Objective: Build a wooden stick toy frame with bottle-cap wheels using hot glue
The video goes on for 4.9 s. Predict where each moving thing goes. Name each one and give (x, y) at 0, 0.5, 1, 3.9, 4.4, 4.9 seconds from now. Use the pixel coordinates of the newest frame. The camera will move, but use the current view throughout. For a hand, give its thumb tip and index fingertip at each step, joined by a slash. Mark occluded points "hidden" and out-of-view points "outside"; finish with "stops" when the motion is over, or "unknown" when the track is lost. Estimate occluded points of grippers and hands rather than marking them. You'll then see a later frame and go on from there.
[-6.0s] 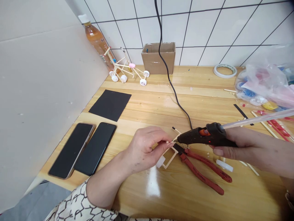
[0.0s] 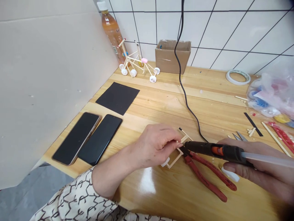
black hot glue gun: hidden (220, 153) hidden (218, 159) (216, 160) (225, 144)

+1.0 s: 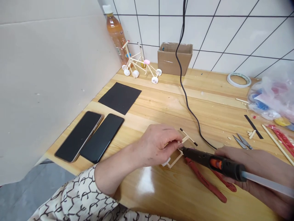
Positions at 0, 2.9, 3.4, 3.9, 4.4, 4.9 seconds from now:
black hot glue gun: hidden (218, 160) (216, 160) (225, 144) (233, 131) (237, 100)

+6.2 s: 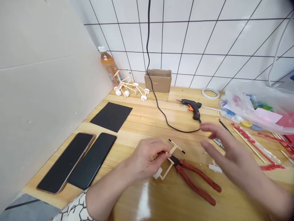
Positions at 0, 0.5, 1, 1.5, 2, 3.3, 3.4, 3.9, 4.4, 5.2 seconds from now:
wooden stick frame with handlebar and one cap wheel: (167, 162) (170, 160) (171, 160) (172, 159) (172, 159) (171, 159) stops
left hand: (170, 152)/(171, 157) (171, 153)/(171, 157) (172, 155)/(173, 155) (172, 156)/(174, 153) (171, 154)/(174, 153) (172, 155)/(172, 155) (173, 154)/(172, 154) stops
right hand: (204, 142)/(201, 129) (195, 188)/(188, 167) (191, 184)/(185, 167) stops

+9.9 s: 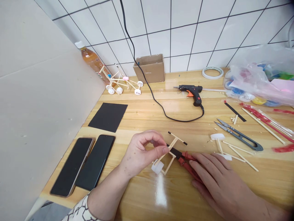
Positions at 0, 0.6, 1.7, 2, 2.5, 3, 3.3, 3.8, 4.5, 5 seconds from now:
wooden stick frame with handlebar and one cap wheel: (167, 154) (167, 154) (166, 153) (166, 153) (166, 154) (165, 155) (162, 159) (157, 163) (155, 160) (155, 157)
short wooden stick: (169, 147) (169, 147) (168, 147) (168, 147) (164, 148) (163, 150) (163, 151) hidden hidden hidden
left hand: (170, 149)/(167, 149) (171, 149)/(167, 149) (168, 146)/(166, 148) (168, 147)/(166, 148) (164, 154)/(162, 142) (158, 181)/(161, 141) (158, 176)/(159, 143) (159, 170)/(161, 145) (161, 171)/(162, 146) (161, 168)/(162, 146)
right hand: (196, 175)/(186, 162) (195, 175)/(187, 162) (195, 175)/(187, 161) (195, 175)/(187, 161) (196, 176)/(187, 162) (199, 179)/(189, 163) (184, 164)/(172, 155) (163, 151)/(156, 151) (163, 150)/(159, 154) (163, 150)/(158, 154)

